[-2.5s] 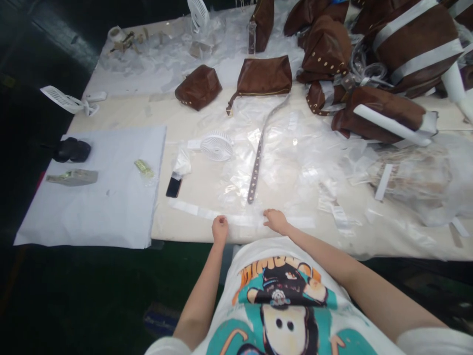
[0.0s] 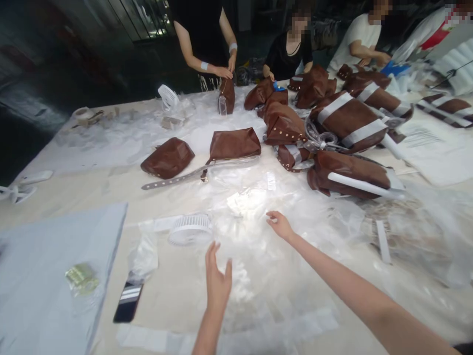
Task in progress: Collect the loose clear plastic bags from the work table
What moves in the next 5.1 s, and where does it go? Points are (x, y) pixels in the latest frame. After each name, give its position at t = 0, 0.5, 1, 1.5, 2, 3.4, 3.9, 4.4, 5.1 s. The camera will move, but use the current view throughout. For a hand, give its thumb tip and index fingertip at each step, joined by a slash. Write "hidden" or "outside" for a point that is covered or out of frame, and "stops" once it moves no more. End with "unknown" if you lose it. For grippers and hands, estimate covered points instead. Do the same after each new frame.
thick stack of clear plastic bags: (248, 203) (243, 200) (252, 204) (251, 205) (251, 205) (247, 212) (299, 269) (233, 337) (224, 308)
left hand: (227, 258)/(219, 245) (231, 257)/(226, 247) (241, 202)/(235, 193) (240, 206)/(239, 202) (241, 207)/(237, 200) (254, 235)/(243, 225) (295, 281)/(284, 246) (228, 348)/(229, 319) (147, 270)/(132, 265)
right hand: (269, 220)/(266, 215) (254, 208)/(258, 194) (278, 224)/(274, 217) (261, 206)/(264, 194) (261, 207)/(262, 197) (248, 204)/(246, 197) (292, 268)/(289, 253) (239, 308)/(235, 304) (222, 323)/(228, 317)

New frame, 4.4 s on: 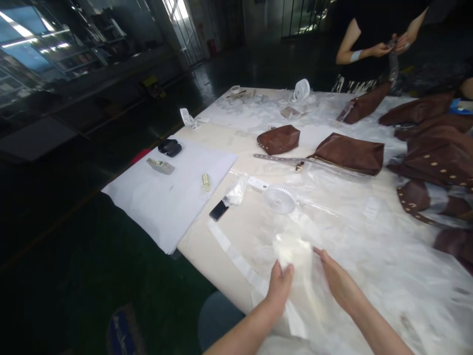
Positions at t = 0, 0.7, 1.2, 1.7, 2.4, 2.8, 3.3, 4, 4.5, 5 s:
thick stack of clear plastic bags: (297, 264) (286, 249) (260, 221) (240, 190) stops
small bunch of clear plastic bags: hidden hidden hidden hidden (294, 258) (294, 258) (295, 257) (295, 250) (308, 244) (326, 249)
left hand: (294, 264)/(293, 256) (237, 195)/(231, 187) (221, 189)/(218, 185) (211, 234)/(209, 229) (222, 238)/(219, 232) (259, 248)/(261, 242) (274, 257)/(276, 249) (298, 241)/(288, 232) (308, 255)/(304, 250) (327, 255)/(320, 249)
right hand: (321, 250)/(306, 250) (287, 254)/(284, 257) (260, 220)/(259, 223) unknown

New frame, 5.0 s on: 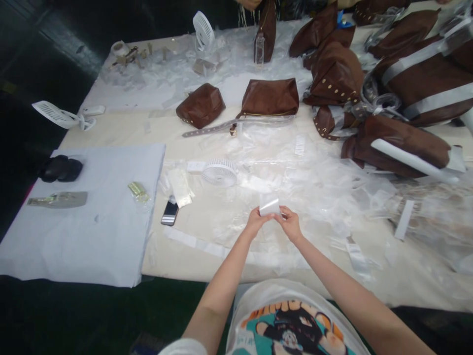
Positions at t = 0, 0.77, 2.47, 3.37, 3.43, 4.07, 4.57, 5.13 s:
long white plastic strip: (225, 253) (225, 253) (225, 253) (225, 253) (225, 253) (226, 233) (246, 209) (240, 210)
small bunch of clear plastic bags: (269, 207) (295, 206) (252, 207) (189, 178) (193, 179) stops
right hand: (273, 214)/(274, 211) (298, 204)/(298, 204) (259, 205)/(256, 203) (275, 201)/(274, 198) (281, 200)/(281, 195) (257, 210)/(255, 198) (274, 175)/(278, 166) (284, 161)/(297, 155)

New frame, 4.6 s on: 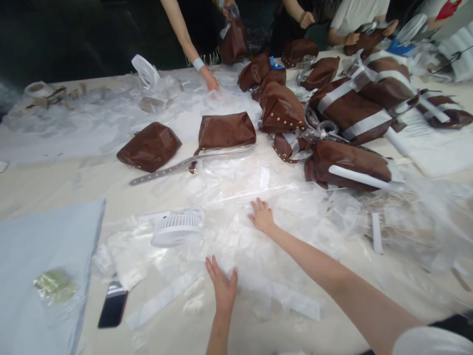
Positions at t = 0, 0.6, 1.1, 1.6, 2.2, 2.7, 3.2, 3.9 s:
long white plastic strip: (225, 271) (216, 273) (242, 264) (260, 300) hidden hidden hidden hidden
small whitish plastic packet: (264, 178) (264, 178) (268, 183) (284, 197) outside (228, 323) hidden hidden
small clear plastic scrap: hidden hidden hidden hidden (210, 329) (203, 318) (176, 344) (181, 340)
left hand: (233, 268)/(214, 257) (199, 285)/(176, 285) (237, 265)/(228, 250) (251, 272)/(242, 253) (211, 330)/(213, 321) (197, 332)/(195, 324) (178, 345)/(165, 336) (251, 287)/(268, 292)
right hand: (251, 215)/(253, 203) (258, 194)/(269, 186) (265, 192)/(269, 190) (277, 193)/(289, 196) (228, 345)/(233, 331) (231, 323)/(239, 316) (246, 287)/(245, 271) (283, 303)/(274, 292)

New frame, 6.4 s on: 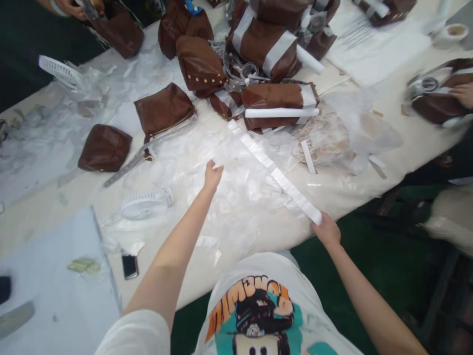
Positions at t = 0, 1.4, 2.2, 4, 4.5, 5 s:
long white plastic strip: (275, 173) (264, 196) stops
long clear plastic sleeve: hidden hidden hidden hidden (180, 169) (192, 214)
small clear plastic bag: hidden (202, 248) (215, 240) hidden hidden hidden
left hand: (221, 176)/(213, 170) (194, 246)/(203, 241) (228, 252)/(218, 227) unknown
right hand: (314, 223)/(318, 215) (246, 200)/(250, 201) (228, 241)/(233, 238) (179, 168)/(175, 156) (182, 169)/(185, 172) (189, 219)/(194, 215)

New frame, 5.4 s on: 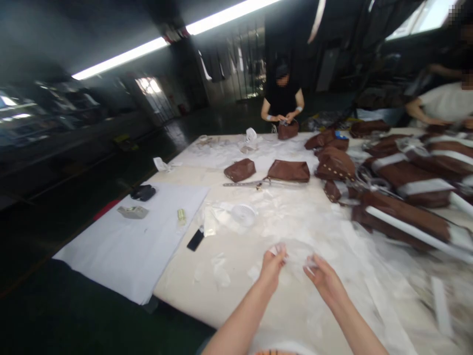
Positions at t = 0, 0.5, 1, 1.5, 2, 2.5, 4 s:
long clear plastic sleeve: (296, 253) (295, 260) (349, 300) (392, 281) hidden hidden hidden
small clear plastic bag: hidden hidden hidden hidden (286, 267) (287, 280) (292, 279)
left hand: (286, 249)/(283, 249) (243, 251)/(241, 252) (299, 335)/(307, 348) (267, 282)/(271, 277) (280, 266)/(279, 269) (281, 278)/(282, 283) (267, 272)/(265, 271)
right hand: (311, 255)/(312, 257) (361, 269)/(360, 269) (396, 244)/(392, 243) (389, 268)/(394, 265) (297, 267)/(298, 264) (288, 269)/(289, 274) (293, 263)/(295, 270)

